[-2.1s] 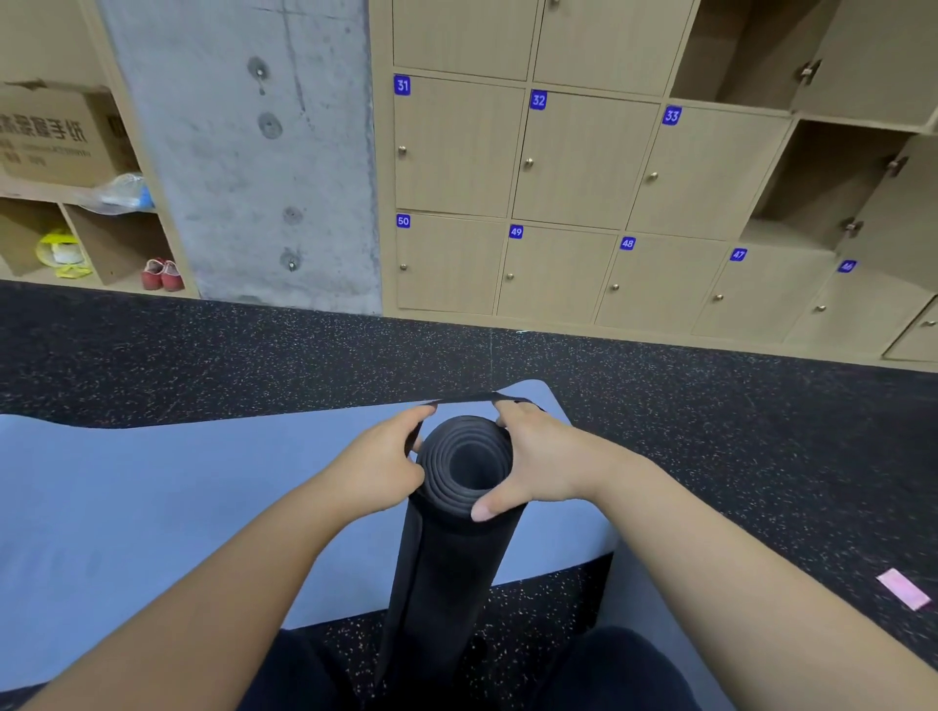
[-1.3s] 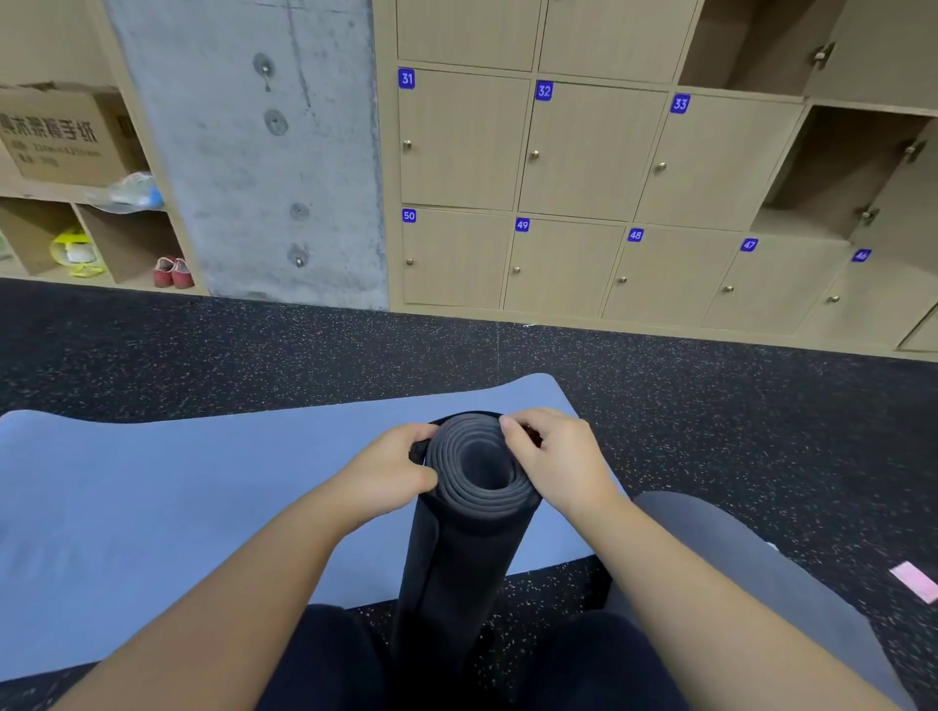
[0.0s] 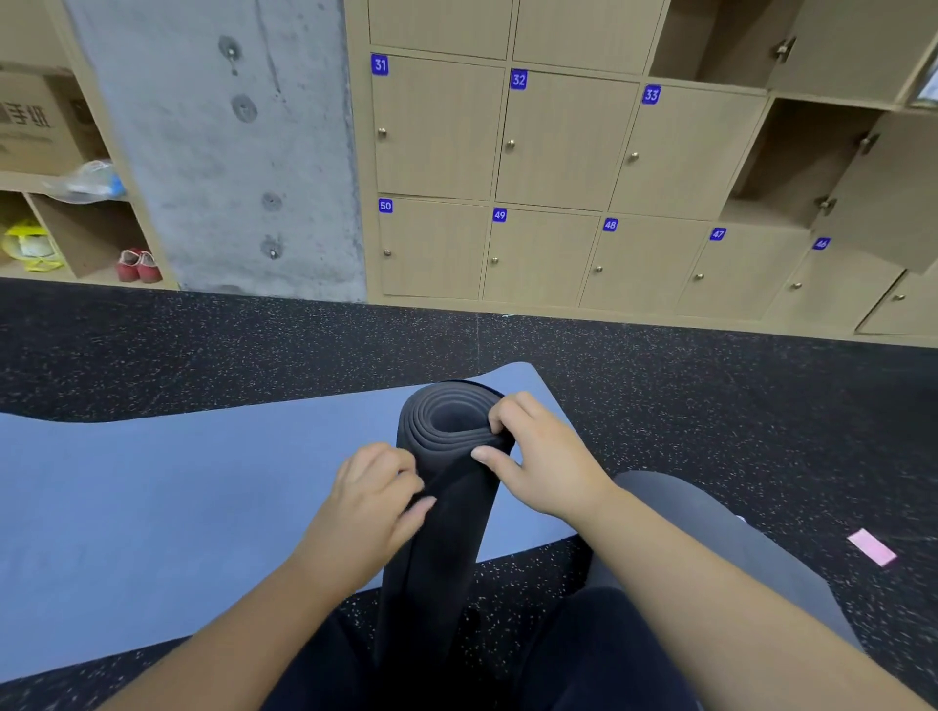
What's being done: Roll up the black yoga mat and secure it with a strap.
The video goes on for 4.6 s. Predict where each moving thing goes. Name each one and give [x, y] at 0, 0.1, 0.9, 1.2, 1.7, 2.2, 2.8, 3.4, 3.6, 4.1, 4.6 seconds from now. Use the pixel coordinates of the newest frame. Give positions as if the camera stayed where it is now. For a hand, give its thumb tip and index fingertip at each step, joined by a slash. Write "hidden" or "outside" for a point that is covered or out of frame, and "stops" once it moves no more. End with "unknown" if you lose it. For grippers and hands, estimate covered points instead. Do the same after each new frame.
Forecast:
rolled black yoga mat: [440, 535] [445, 539] [451, 525] [458, 532] [441, 522] [440, 527] [444, 512] [443, 547] [450, 555] [511, 547] [622, 473]
black elastic strap: [448, 474] [452, 473] [462, 489] [478, 495] [450, 484] [443, 506] [442, 550] [444, 576] [444, 576] [500, 568] [571, 490]
left hand: [430, 493]/[414, 489] [441, 501]/[432, 491] [441, 486]/[435, 496] [448, 491]/[434, 512] [408, 481]/[403, 487] [396, 506]/[394, 511] [399, 554]/[412, 534] [423, 520]/[410, 443] [451, 497]/[467, 422] [509, 504]/[517, 461] [582, 506]/[631, 458]
right hand: [476, 446]/[494, 432] [472, 443]/[488, 430] [491, 487]/[490, 484] [514, 479]/[537, 479] [484, 471]/[501, 437] [477, 494]/[499, 487] [475, 534]/[491, 517] [469, 491]/[482, 439] [466, 503]/[484, 449] [534, 511]/[543, 446] [639, 484]/[640, 433]

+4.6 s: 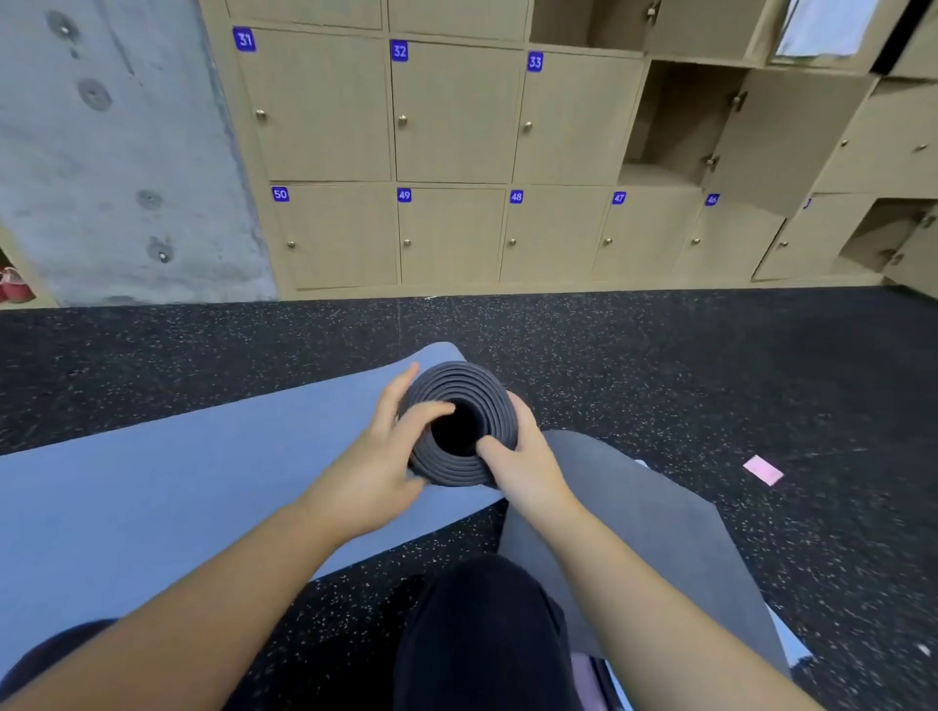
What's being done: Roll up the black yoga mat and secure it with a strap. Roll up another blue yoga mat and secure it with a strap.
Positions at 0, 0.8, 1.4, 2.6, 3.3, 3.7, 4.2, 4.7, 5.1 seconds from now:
rolled black yoga mat: [460, 432] [508, 387] [486, 414] [474, 445] [475, 439] [465, 444] [456, 436] stops
black elastic strap: [432, 459] [519, 377] [490, 435] [477, 463] [470, 454] [456, 465] [439, 470] stops
blue yoga mat with gray underside: [154, 513] [154, 513] [154, 513] [352, 453] [268, 470] [222, 483] [224, 491] [175, 495] [10, 552]
left hand: [426, 471]/[456, 416] [461, 453]/[475, 402] [443, 509]/[450, 474] [425, 537]/[448, 522] [318, 551]/[349, 512] [272, 557]/[319, 517] [264, 564]/[312, 521] [249, 565]/[293, 518] [176, 560]/[214, 492]
right hand: [479, 442]/[480, 392] [505, 446]/[516, 403] [458, 491]/[460, 453] [468, 550]/[470, 500] [475, 524]/[473, 484] [472, 539]/[451, 512] [455, 523]/[456, 483] [402, 495]/[351, 483] [333, 527]/[277, 468]

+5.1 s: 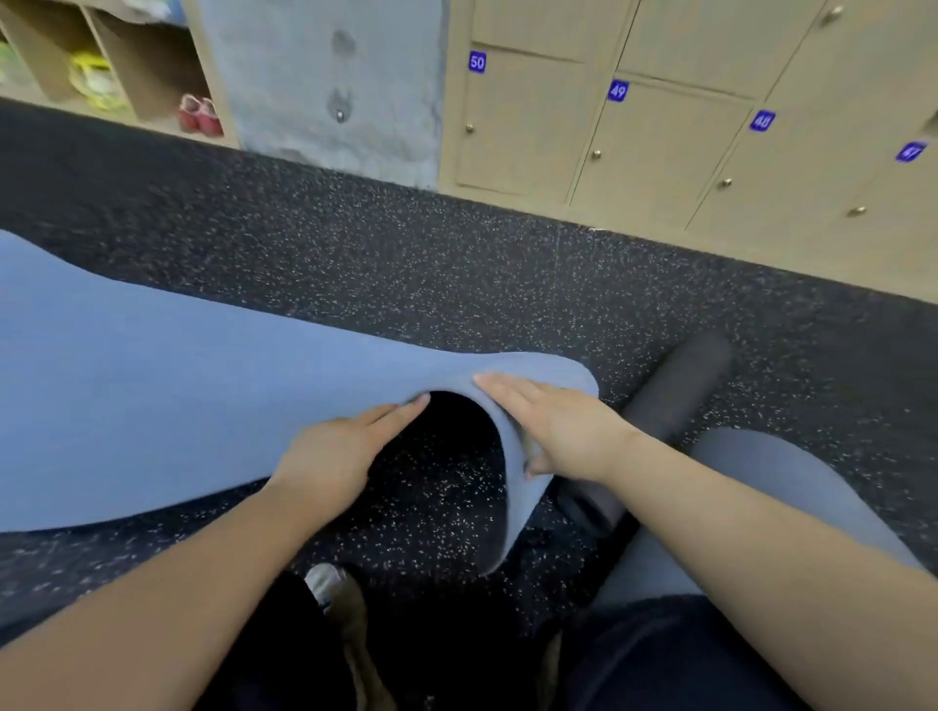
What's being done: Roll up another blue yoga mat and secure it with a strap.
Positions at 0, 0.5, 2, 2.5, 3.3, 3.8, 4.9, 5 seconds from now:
blue yoga mat with gray underside: [220, 388] [20, 451] [85, 346] [201, 317] [159, 334] [161, 329] [351, 340] [353, 343]
left hand: [356, 444]/[421, 382] [269, 476]/[320, 396] [290, 390]/[384, 296] [429, 512]/[494, 441] [280, 396]/[265, 346] [254, 406]/[236, 372] [444, 393]/[454, 369] [428, 397]/[449, 375]
right hand: [529, 468]/[480, 373] [418, 463]/[351, 375] [423, 313]/[466, 206] [543, 446]/[541, 389] [520, 438]/[555, 382] [524, 447]/[560, 394] [519, 417]/[540, 395] [517, 416]/[538, 403]

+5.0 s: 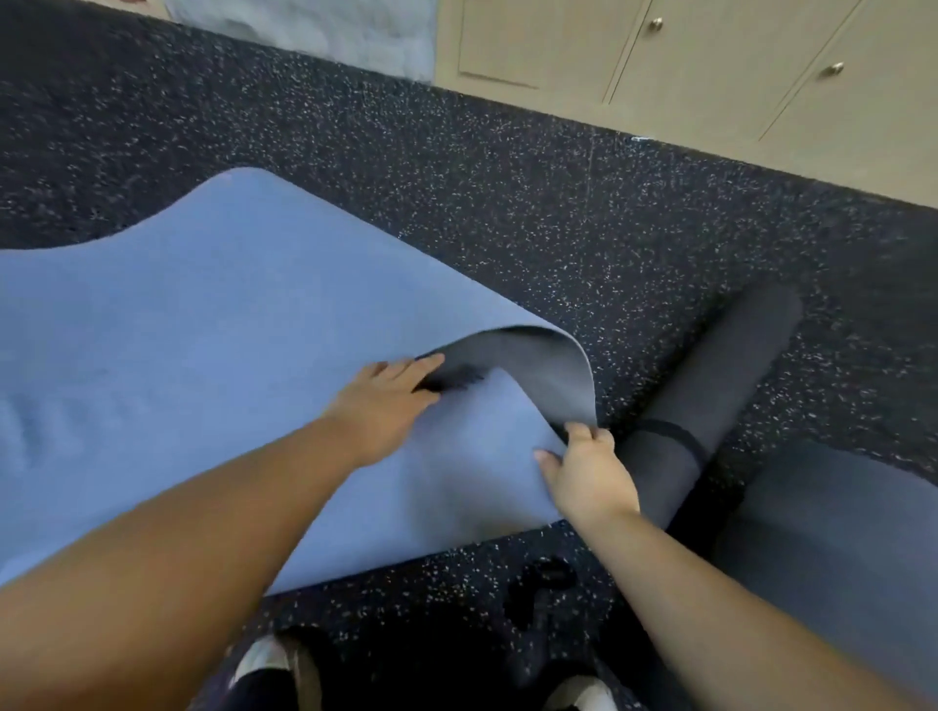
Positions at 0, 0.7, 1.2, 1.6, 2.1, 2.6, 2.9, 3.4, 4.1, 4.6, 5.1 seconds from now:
blue yoga mat with gray underside: [293, 344] [325, 373] [327, 373] [345, 346] [333, 379] [320, 393] [319, 395] [375, 378] [397, 428] [398, 451] [371, 439]
left hand: [412, 416]/[443, 380] [345, 491]/[339, 469] [334, 469]/[313, 444] [427, 410]/[440, 380] [302, 500]/[302, 487] [244, 539]/[232, 541] [232, 535]/[208, 511] [345, 353]/[304, 318] [372, 620]/[380, 509] [365, 614]/[397, 519] [285, 523]/[306, 471]
right hand: [539, 447]/[568, 422] [500, 499]/[491, 464] [446, 587]/[442, 496] [449, 574]/[457, 484] [449, 579]/[457, 490] [443, 593]/[445, 500] [443, 598]/[444, 501] [441, 596]/[439, 500] [455, 585]/[447, 487] [455, 578]/[457, 539] [450, 492]/[419, 456]

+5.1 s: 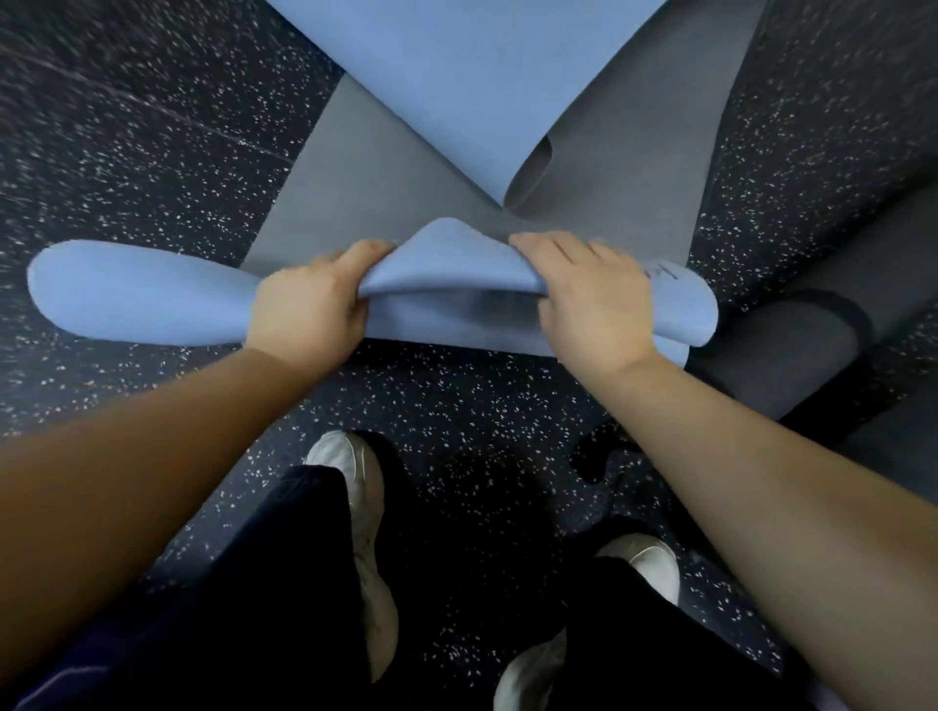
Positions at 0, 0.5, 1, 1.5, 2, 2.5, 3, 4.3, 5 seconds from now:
blue yoga mat with gray underside: [469, 213] [462, 239] [458, 293] [455, 310] [457, 311] [457, 309] [459, 307] [467, 301] [466, 294]
left hand: [363, 293]/[390, 244] [373, 420]/[403, 351] [369, 512]/[400, 449] [386, 495]/[422, 447] [393, 473]/[419, 447] [360, 461]/[377, 428] [387, 469]/[379, 428] [379, 459]/[400, 407] [414, 435]/[397, 416]
right hand: [557, 292]/[522, 249] [537, 422]/[502, 342] [524, 537]/[515, 459] [517, 550]/[505, 472] [522, 522]/[504, 476] [503, 523]/[505, 459] [533, 521]/[532, 482] [528, 456]/[534, 443] [553, 521]/[551, 445]

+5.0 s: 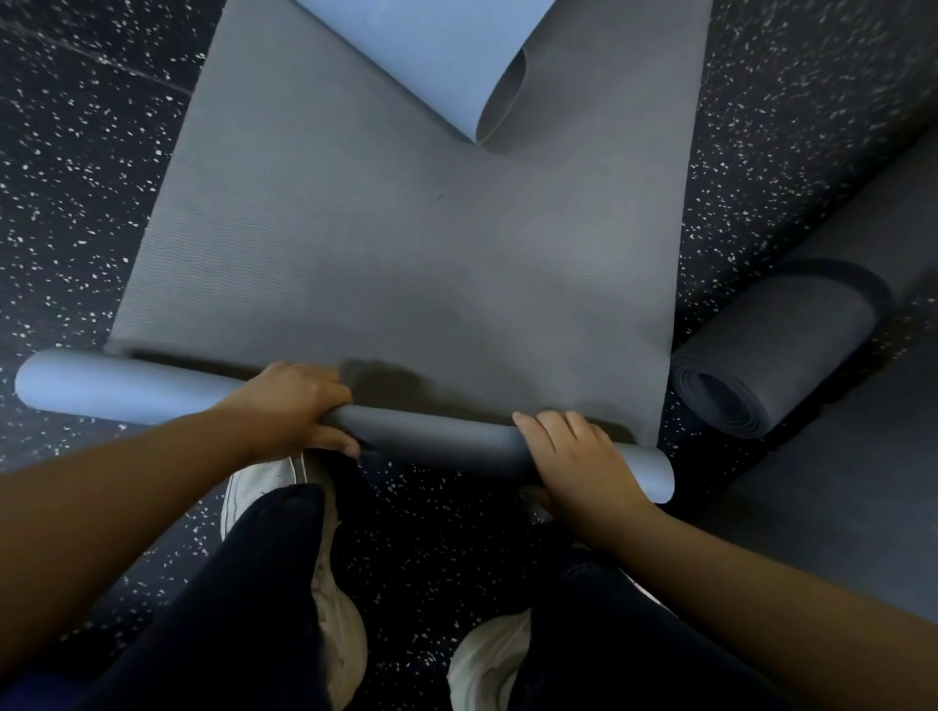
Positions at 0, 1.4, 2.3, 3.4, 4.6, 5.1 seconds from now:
blue yoga mat with gray underside: [418, 264] [430, 245] [427, 224] [371, 257] [366, 225] [370, 215]
left hand: [362, 449]/[346, 414] [380, 354]/[388, 326] [395, 356]/[410, 280] [355, 411]/[385, 340] [365, 366]/[382, 321] [373, 381]/[387, 273]
right hand: [532, 518]/[526, 433] [543, 470]/[525, 402] [553, 443]/[548, 375] [537, 433]/[533, 363] [516, 388]/[514, 290] [532, 406]/[517, 316]

